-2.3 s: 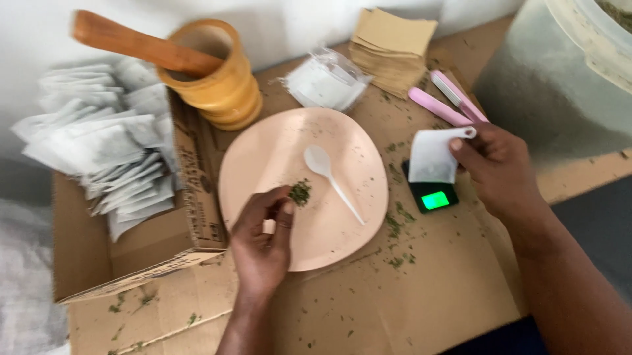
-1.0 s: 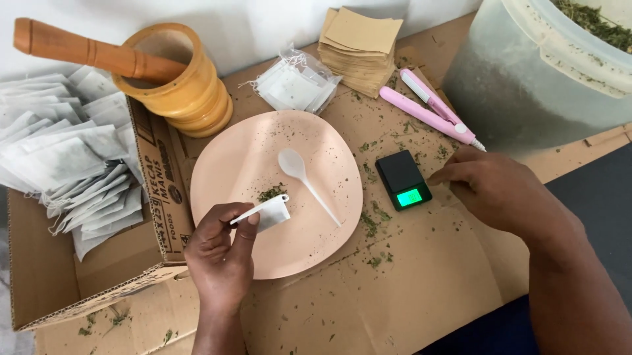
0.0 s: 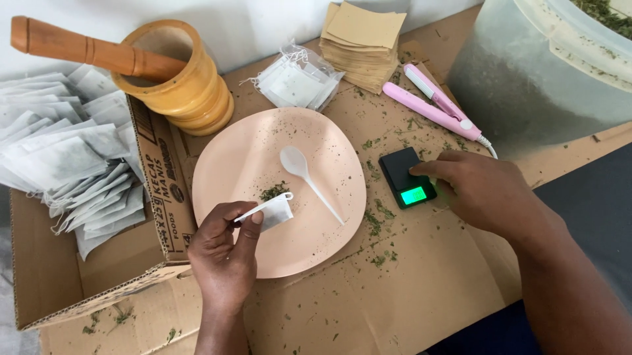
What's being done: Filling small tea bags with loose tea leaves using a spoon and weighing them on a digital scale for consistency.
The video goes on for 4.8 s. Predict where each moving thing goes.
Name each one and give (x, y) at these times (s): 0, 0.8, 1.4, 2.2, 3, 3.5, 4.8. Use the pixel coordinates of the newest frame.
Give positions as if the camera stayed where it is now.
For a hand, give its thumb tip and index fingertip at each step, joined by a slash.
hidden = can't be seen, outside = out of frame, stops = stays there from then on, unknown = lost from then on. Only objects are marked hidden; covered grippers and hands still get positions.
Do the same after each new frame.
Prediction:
white drawstring tea bag: (275, 210) (276, 210) (276, 211) (278, 210) (289, 217) (309, 233) (404, 159)
left hand: (255, 214)/(255, 206) (257, 214)/(257, 207) (257, 213)/(256, 208) (259, 213)/(258, 208) (273, 219)/(272, 213) (300, 233)/(297, 221) (275, 219)/(277, 208)
right hand: (443, 178)/(414, 175) (441, 177)/(413, 172) (449, 169)/(423, 169) (458, 182)/(434, 188) (393, 197)/(377, 180) (329, 227)/(321, 223) (425, 145)/(418, 142)

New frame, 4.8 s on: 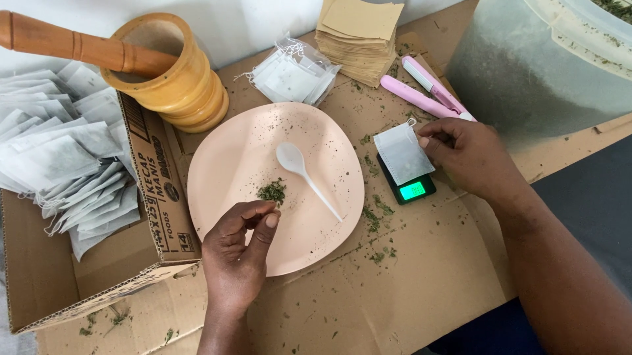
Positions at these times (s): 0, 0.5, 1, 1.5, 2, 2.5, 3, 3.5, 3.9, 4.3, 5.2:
white drawstring tea bag: (403, 154) (403, 154) (403, 154) (403, 154) (403, 154) (404, 154) (403, 153) (406, 148) (307, 212) (258, 193) (242, 205)
left hand: (271, 217)/(273, 206) (270, 215)/(272, 206) (271, 216)/(273, 206) (271, 216)/(274, 207) (271, 216)/(274, 207) (270, 215)/(270, 205) (246, 214)/(244, 202) (248, 213)/(246, 203) (272, 229)/(247, 185) (236, 217)/(233, 193) (220, 203)/(222, 193)
right hand: (424, 139)/(417, 136) (432, 133)/(428, 132) (432, 132)/(428, 131) (431, 132)/(429, 128) (432, 133)/(429, 132) (419, 133)/(418, 123) (415, 130)/(416, 118) (421, 128)/(419, 111) (331, 198)/(331, 171) (280, 184)/(282, 170) (318, 191)/(313, 179)

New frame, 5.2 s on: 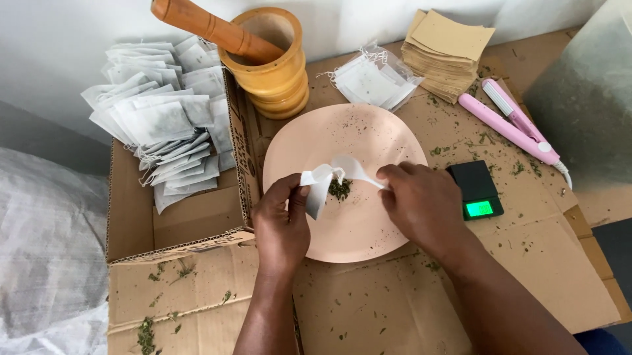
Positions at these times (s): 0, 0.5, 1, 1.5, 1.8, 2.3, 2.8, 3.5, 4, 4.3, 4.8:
white drawstring tea bag: (316, 190) (329, 197) (332, 198) (329, 197) (334, 199) (326, 191) (331, 194) (335, 193) (326, 190) (322, 185) (343, 196)
white plastic spoon: (365, 177) (392, 175) (376, 185) (373, 173) (364, 185) (374, 174) (377, 179) (357, 167) (356, 146) (380, 173) (366, 181)
left hand: (302, 184)/(305, 175) (314, 191)/(326, 185) (318, 192)/(328, 186) (313, 190)/(321, 184) (319, 192)/(329, 185) (309, 184)/(319, 182) (315, 189)/(325, 187) (322, 186)/(336, 170) (313, 184)/(329, 173) (308, 179)/(319, 171) (333, 188)/(340, 181)
right hand: (386, 191)/(382, 179) (414, 181)/(406, 175) (399, 186)/(391, 183) (392, 178)/(385, 174) (381, 189)/(374, 186) (405, 177)/(390, 171) (411, 179)/(395, 173) (400, 163)/(386, 174) (384, 135)/(366, 136) (402, 181)/(388, 168) (358, 198)/(356, 193)

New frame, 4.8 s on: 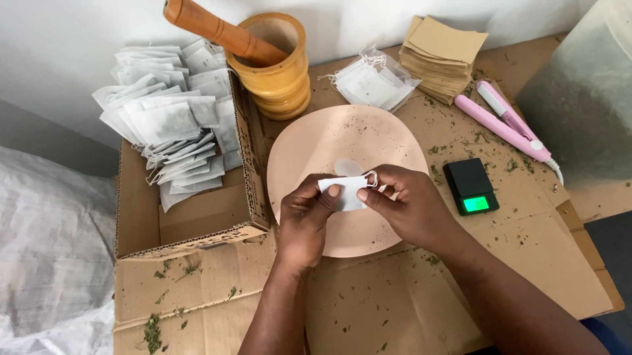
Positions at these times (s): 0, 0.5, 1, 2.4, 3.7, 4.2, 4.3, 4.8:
white drawstring tea bag: (345, 193) (464, 164) (471, 166) (463, 168) stops
left hand: (335, 185)/(341, 179) (323, 185)/(322, 170) (319, 186)/(314, 169) (319, 187)/(316, 173) stops
right hand: (360, 194)/(357, 190) (481, 162)/(477, 164) (486, 163)/(488, 172) (494, 155)/(484, 153) (494, 156)/(484, 153) (486, 148)/(484, 128) (478, 148)/(475, 127) (468, 141)/(464, 131)

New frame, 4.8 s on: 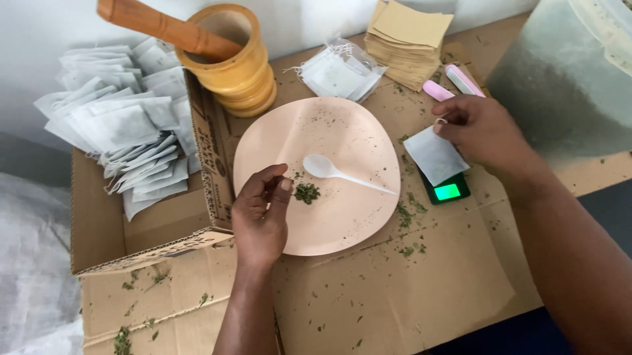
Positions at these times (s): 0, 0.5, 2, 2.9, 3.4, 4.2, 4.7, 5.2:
white drawstring tea bag: (434, 155) (369, 155) (299, 192) (301, 192) (289, 186) (309, 190) (295, 183) (303, 182)
white plastic spoon: (342, 175) (342, 175) (351, 174) (335, 183) (354, 164) (334, 162) (368, 127) (344, 179)
left hand: (286, 183)/(284, 168) (302, 196)/(298, 174) (281, 183)/(292, 193) (283, 184)/(293, 191) (270, 179)/(280, 189) (290, 187)/(303, 189) (275, 181)/(287, 179) (289, 181)/(291, 173)
right hand: (437, 127)/(433, 117) (384, 126)/(380, 108) (368, 174)/(362, 175) (345, 185)/(336, 183) (369, 165)/(355, 161) (342, 143)/(339, 156) (379, 130)/(367, 119) (334, 184)/(330, 171)

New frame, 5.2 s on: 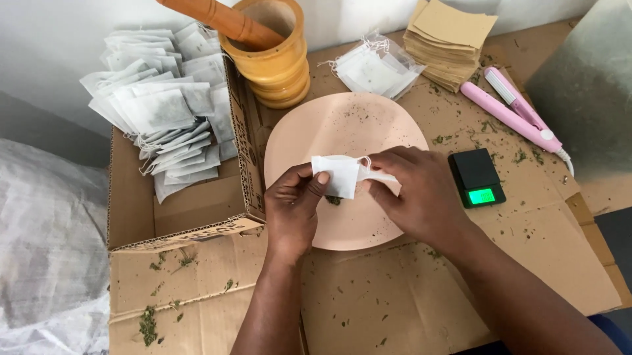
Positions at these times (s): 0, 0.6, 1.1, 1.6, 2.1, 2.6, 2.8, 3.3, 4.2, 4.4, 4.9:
white drawstring tea bag: (336, 176) (464, 140) (478, 155) (473, 155) (473, 156) (473, 156) (473, 156) (473, 156) (473, 155) (475, 154) (501, 135)
right hand: (369, 179)/(367, 166) (494, 126)/(491, 132) (499, 137)/(519, 153) (501, 138)/(497, 125) (509, 131)/(506, 123) (512, 130)/(507, 124) (511, 130)/(506, 124) (508, 131)/(505, 124) (496, 139)/(499, 121) (497, 135)/(501, 119) (534, 124)/(544, 104)

